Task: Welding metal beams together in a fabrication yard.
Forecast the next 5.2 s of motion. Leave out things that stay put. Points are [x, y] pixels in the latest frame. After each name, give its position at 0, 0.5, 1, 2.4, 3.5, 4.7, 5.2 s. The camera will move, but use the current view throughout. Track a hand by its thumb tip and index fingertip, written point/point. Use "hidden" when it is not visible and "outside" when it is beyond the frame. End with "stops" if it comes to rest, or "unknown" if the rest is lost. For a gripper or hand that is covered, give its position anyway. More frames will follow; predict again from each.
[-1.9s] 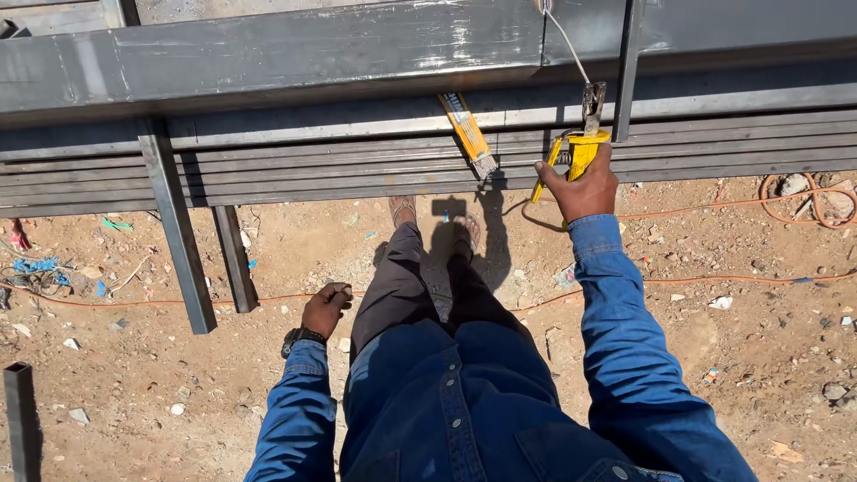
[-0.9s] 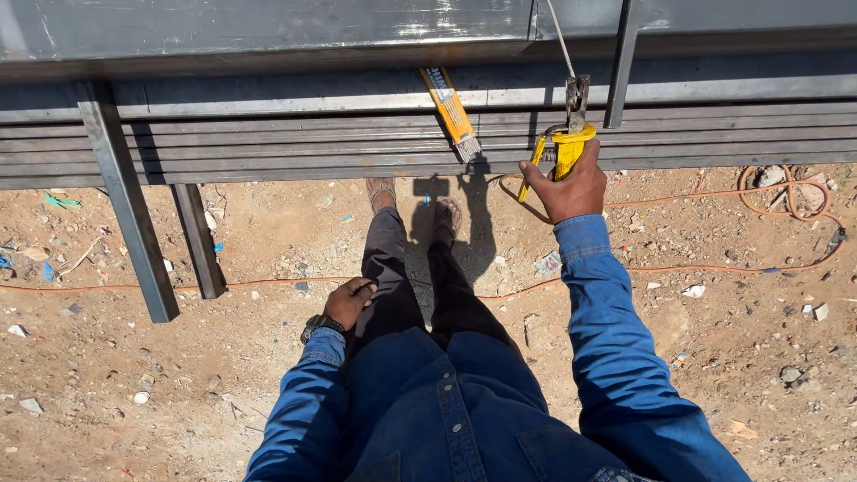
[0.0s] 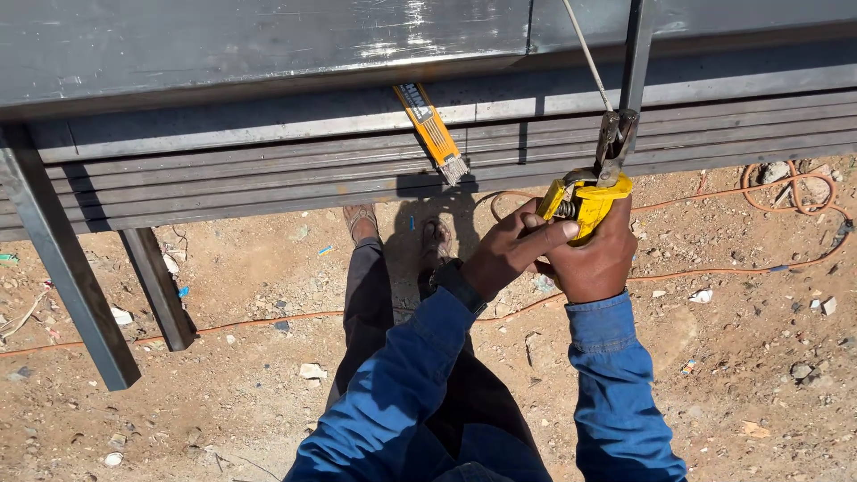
yellow electrode holder with welding rod: [597, 198] [589, 201] [591, 206] [593, 211] stops
left hand: [565, 228]/[568, 214] [560, 231]/[561, 219] [560, 237]/[563, 225] [565, 241]/[568, 228] stops
right hand: [536, 213]/[591, 182] [540, 218]/[586, 183] [530, 223]/[587, 189] [544, 221]/[581, 190] [554, 231]/[585, 195] [545, 229]/[590, 200] [531, 229]/[585, 200]

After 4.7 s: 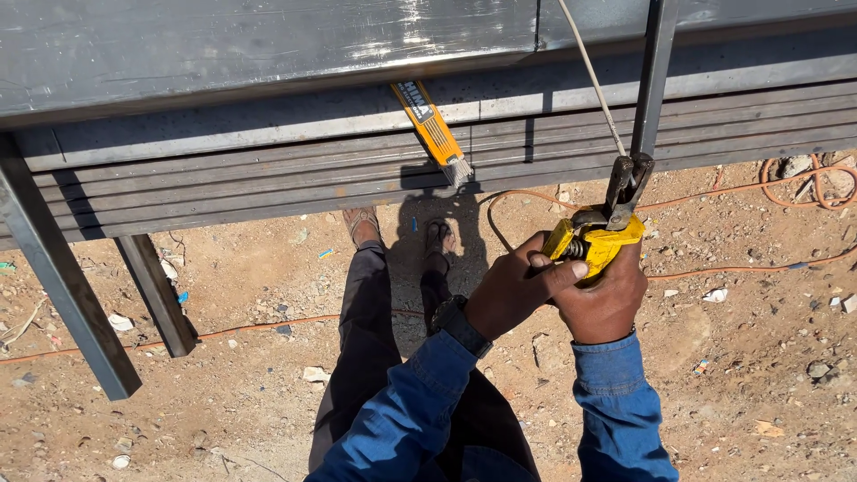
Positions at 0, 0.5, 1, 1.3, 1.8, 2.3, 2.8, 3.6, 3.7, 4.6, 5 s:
left hand: [578, 270]/[574, 251] [572, 266]/[571, 248] [571, 267]/[570, 255] [576, 271]/[569, 261] [572, 268]/[570, 255] [572, 269]/[569, 258] [572, 270]/[565, 266] [575, 272]/[569, 259] [575, 271]/[568, 259] [570, 273]/[567, 262] [574, 277]/[562, 272]
right hand: [550, 249]/[597, 219] [535, 249]/[593, 219] [539, 249]/[593, 218] [534, 253]/[595, 221] [546, 250]/[594, 218] [559, 255]/[594, 216] [539, 254]/[595, 222] [547, 257]/[593, 224] [545, 256]/[594, 225] [565, 259]/[595, 221] [554, 257]/[598, 227]

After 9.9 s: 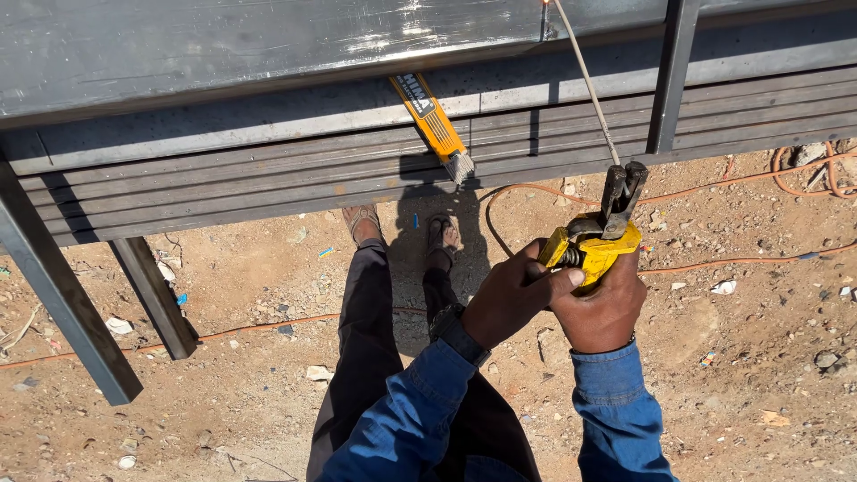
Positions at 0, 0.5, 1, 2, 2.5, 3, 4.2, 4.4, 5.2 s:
right hand: [563, 259]/[600, 224] [563, 259]/[598, 220] [561, 258]/[596, 222] [554, 258]/[594, 224] [544, 256]/[592, 221] [562, 259]/[594, 223] [553, 258]/[587, 223] stops

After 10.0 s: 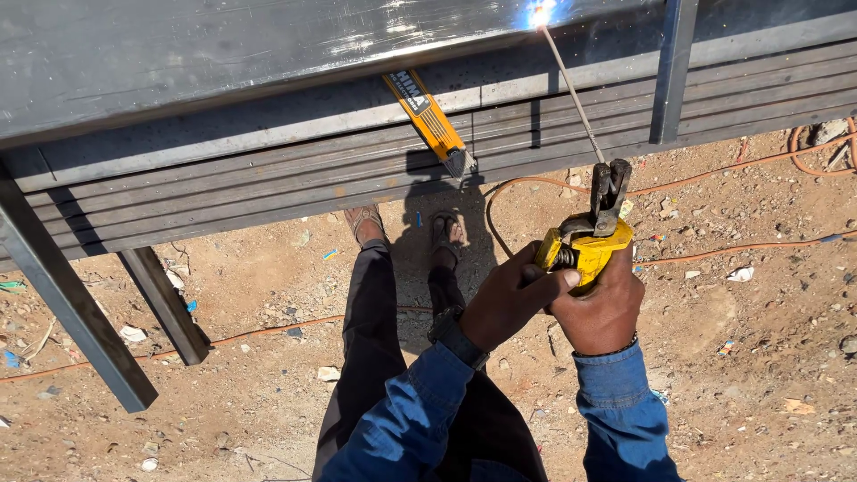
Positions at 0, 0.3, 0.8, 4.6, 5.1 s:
left hand: [571, 278]/[568, 255] [570, 278]/[568, 255] [571, 278]/[569, 253] [301, 270]/[323, 242] unknown

